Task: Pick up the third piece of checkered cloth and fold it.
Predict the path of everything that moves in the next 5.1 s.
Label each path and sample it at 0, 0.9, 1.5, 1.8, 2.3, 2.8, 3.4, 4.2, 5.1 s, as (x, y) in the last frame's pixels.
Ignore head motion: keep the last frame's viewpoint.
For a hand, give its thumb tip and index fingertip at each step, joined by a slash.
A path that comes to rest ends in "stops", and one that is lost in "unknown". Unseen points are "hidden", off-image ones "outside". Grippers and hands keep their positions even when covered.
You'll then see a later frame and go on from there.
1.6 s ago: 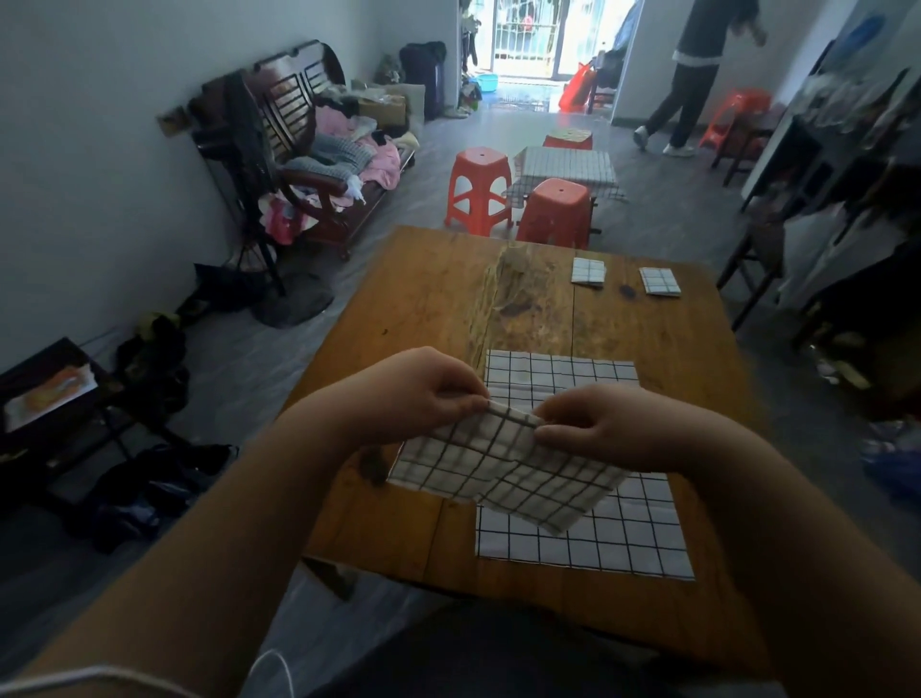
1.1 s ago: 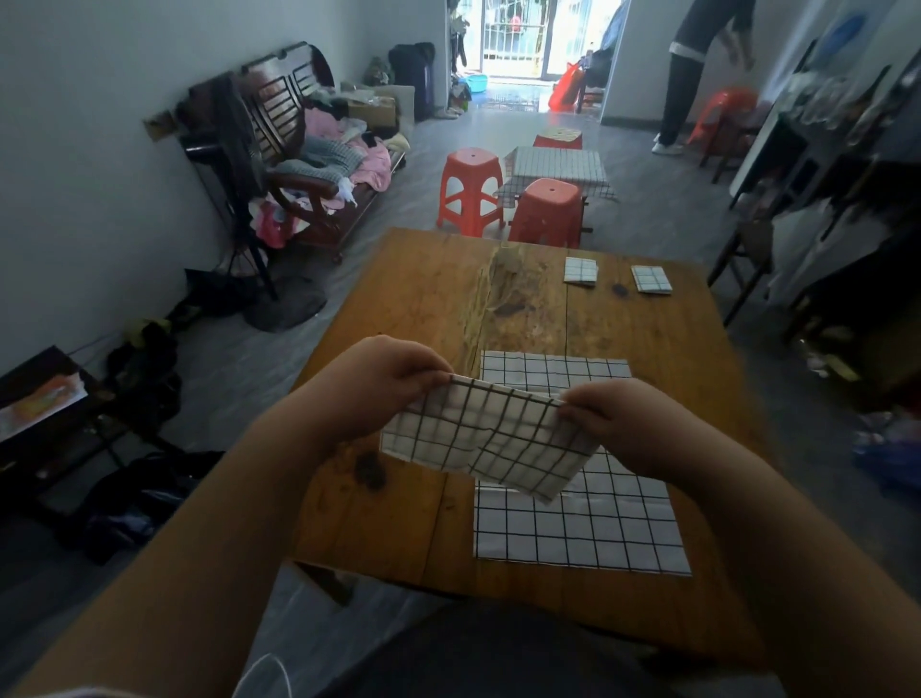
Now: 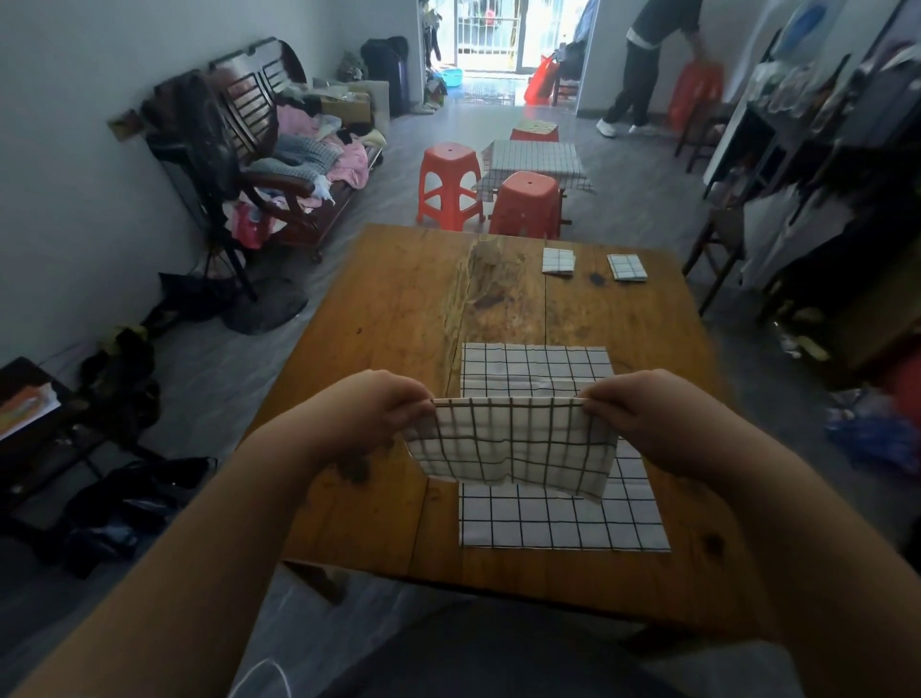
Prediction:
white checkered cloth: (514, 443) (502, 456) (520, 448) (516, 432) (494, 434) (501, 455) (501, 465) (511, 468) (490, 465)
left hand: (430, 407)/(440, 414) (467, 429)/(476, 426) (503, 429)/(494, 449) (476, 424)/(490, 434) (461, 405)/(493, 398) (477, 402)/(504, 378) (471, 412)/(492, 408) (476, 427)/(487, 425) (467, 396)/(475, 391)
right hand: (581, 404)/(570, 405) (543, 403)/(524, 402) (546, 395)/(529, 389) (548, 396)/(526, 381) (539, 409)/(517, 411) (519, 414)/(504, 399) (521, 432)/(515, 440) (523, 419)/(510, 421) (529, 414)/(508, 435)

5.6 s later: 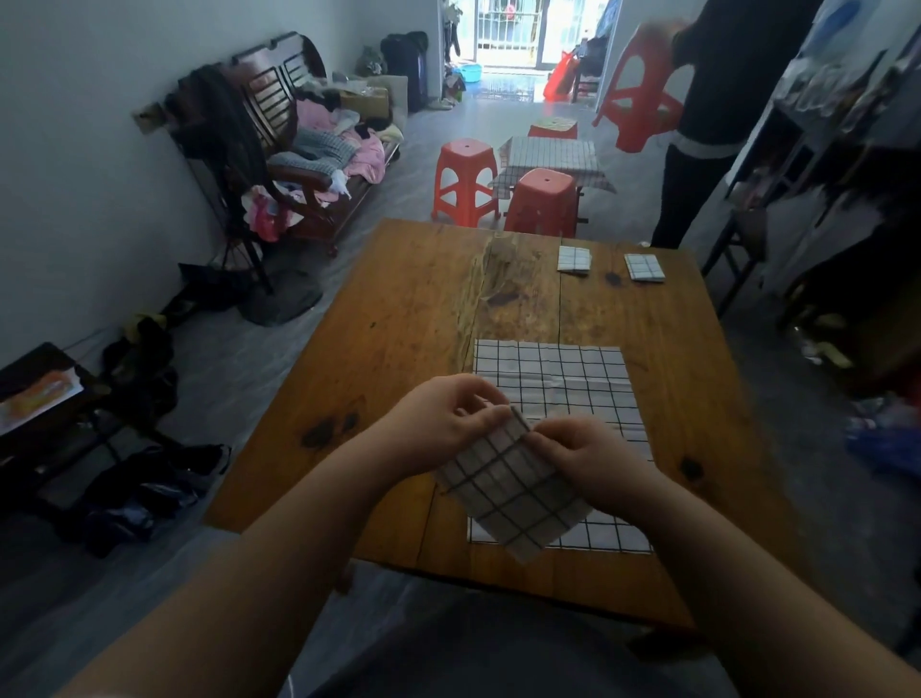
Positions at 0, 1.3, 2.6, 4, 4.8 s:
white checkered cloth: (511, 486) (509, 478) (489, 457) (527, 439) (541, 451)
left hand: (505, 411)/(508, 409) (523, 417)/(522, 424) (474, 359)/(477, 363) (502, 396)/(516, 374) (523, 393)/(531, 385)
right hand: (522, 435)/(519, 457) (515, 436)/(502, 436) (523, 430)/(516, 437) (562, 392)/(554, 396) (565, 392)/(565, 394)

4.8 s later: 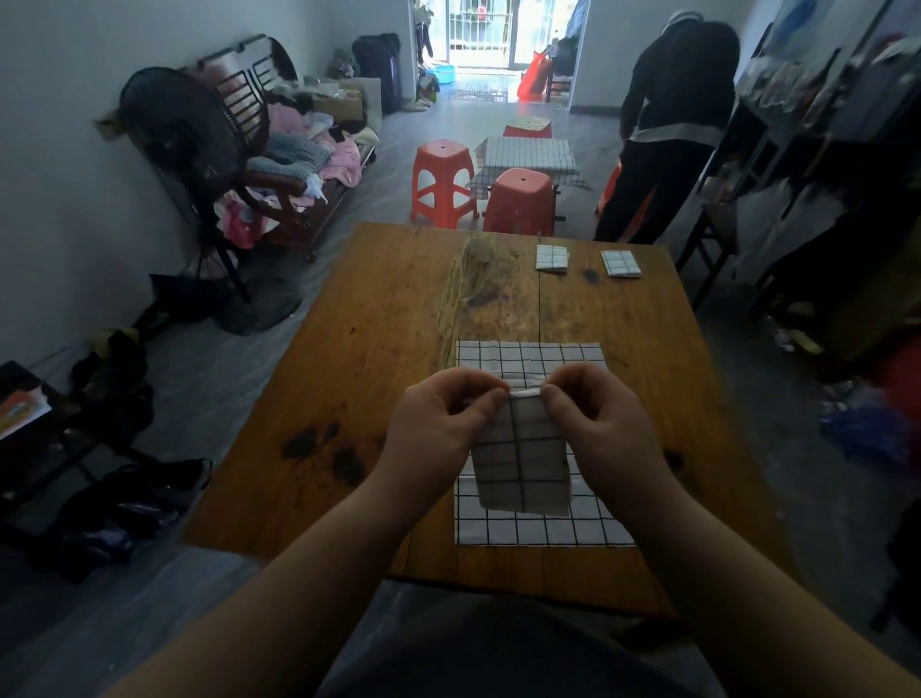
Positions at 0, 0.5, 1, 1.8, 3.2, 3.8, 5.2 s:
white checkered cloth: (521, 452) (528, 460) (520, 472) (525, 499) (549, 458) (456, 381) outside
left hand: (500, 395)/(509, 387) (490, 401)/(503, 404) (496, 421)/(507, 434) (518, 442)/(528, 465) (504, 447)/(521, 461) (473, 443)/(460, 392) outside
right hand: (542, 392)/(542, 394) (547, 397)/(545, 395) (539, 405)/(536, 418) (515, 411)/(513, 426) (558, 385)/(547, 389) (459, 399)/(460, 396) outside

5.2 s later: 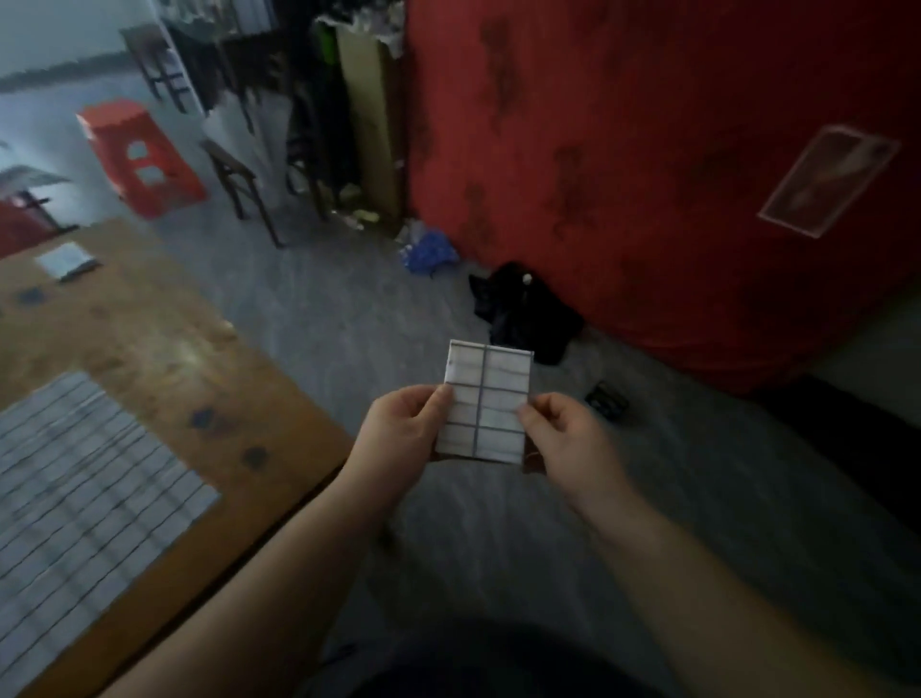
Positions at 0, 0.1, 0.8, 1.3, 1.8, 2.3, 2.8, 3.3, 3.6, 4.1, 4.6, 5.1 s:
white checkered cloth: (485, 402) (536, 382) (541, 186) (413, 115) (311, 60) (185, 59) (63, 65) outside outside outside outside outside
left hand: (449, 390)/(467, 405) (506, 373)/(520, 383) (518, 187)/(529, 193) (395, 122)/(405, 123) (297, 78)/(302, 76) (179, 77)/(179, 73) (57, 80)/(61, 82) outside outside outside outside outside
right hand: (517, 408)/(520, 426) (565, 389)/(564, 405) (563, 196)/(561, 204) (436, 128)/(434, 131) (329, 68)/(327, 69) (204, 62)/(205, 69) (84, 71)/(87, 76) outside outside outside outside outside

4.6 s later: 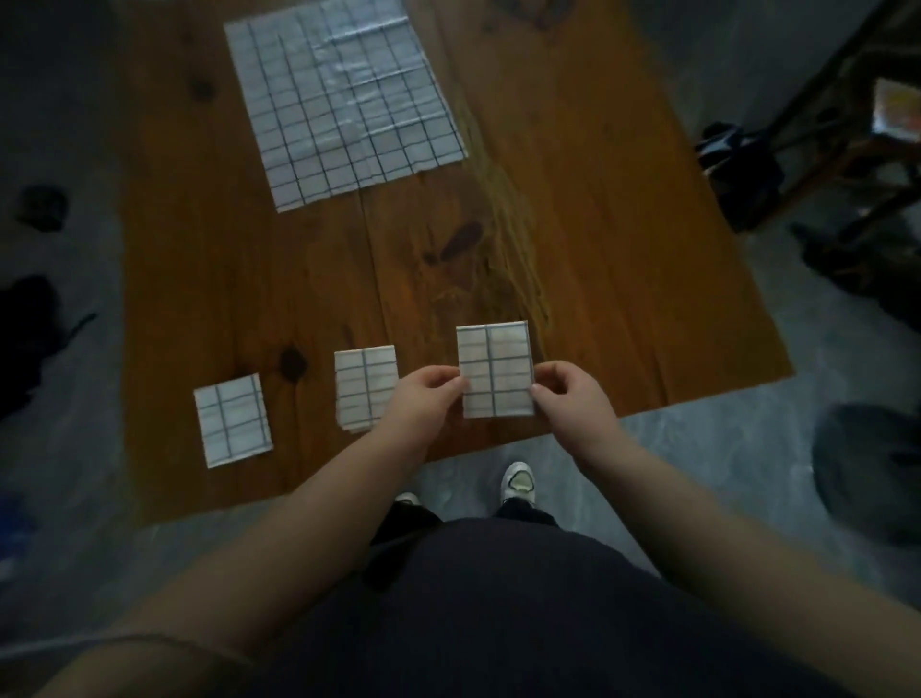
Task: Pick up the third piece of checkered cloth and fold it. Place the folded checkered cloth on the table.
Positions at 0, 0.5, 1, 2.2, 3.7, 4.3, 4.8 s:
white checkered cloth: (495, 370) (505, 351) (498, 346) stops
left hand: (465, 376)/(467, 373) (487, 362)/(488, 356) (460, 391)/(448, 352) outside outside outside outside
right hand: (528, 384)/(526, 374) (536, 357)/(528, 350) (505, 370)/(492, 338) outside outside outside outside

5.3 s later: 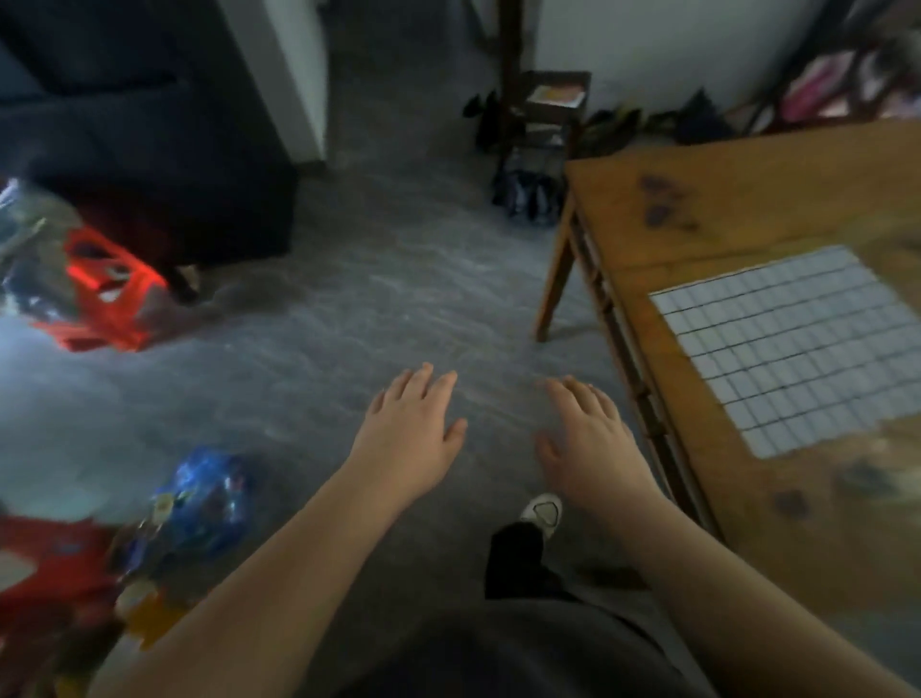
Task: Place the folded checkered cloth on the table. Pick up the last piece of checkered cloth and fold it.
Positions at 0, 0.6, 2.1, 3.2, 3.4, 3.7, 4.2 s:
white checkered cloth: (806, 345) (806, 345) (711, 297) (740, 326) stops
left hand: (465, 414)/(450, 363) (670, 296)/(681, 272) (614, 239)/(618, 247) (719, 274)/(756, 265) (668, 307)/(703, 303) (652, 320)/(687, 315) (653, 302)/(686, 291)
right hand: (537, 428)/(555, 369) (704, 343)/(740, 324) (669, 367)/(667, 370) (768, 344)/(814, 340) (679, 324)/(708, 324) (657, 320)/(691, 329) (673, 348)/(713, 359)

